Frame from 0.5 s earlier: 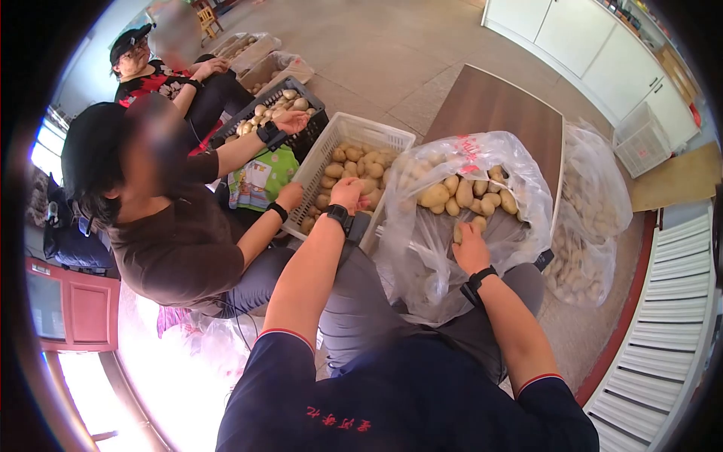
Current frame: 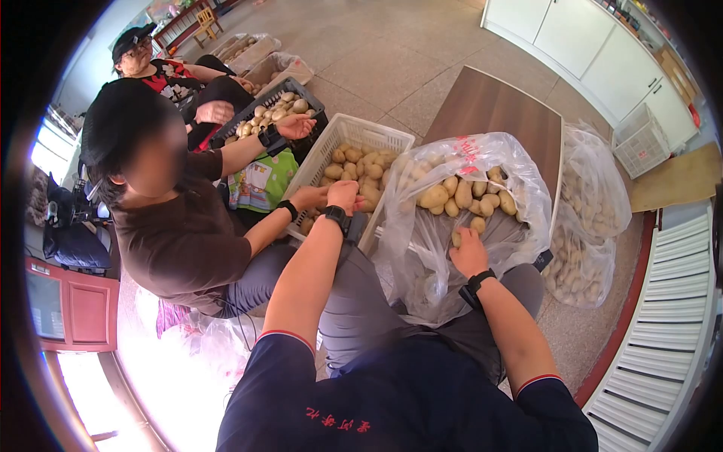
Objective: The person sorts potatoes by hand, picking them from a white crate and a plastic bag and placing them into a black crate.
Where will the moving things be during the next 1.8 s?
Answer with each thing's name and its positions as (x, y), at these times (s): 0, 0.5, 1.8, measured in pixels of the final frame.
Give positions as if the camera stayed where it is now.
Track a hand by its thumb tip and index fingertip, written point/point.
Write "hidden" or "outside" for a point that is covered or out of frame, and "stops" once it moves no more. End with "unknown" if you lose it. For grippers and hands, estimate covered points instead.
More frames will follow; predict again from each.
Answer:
left hand: (354, 184)/(355, 181) (388, 188)/(389, 186) (411, 197)/(408, 193)
right hand: (457, 248)/(459, 230) (466, 227)/(457, 229) (449, 222)/(451, 222)

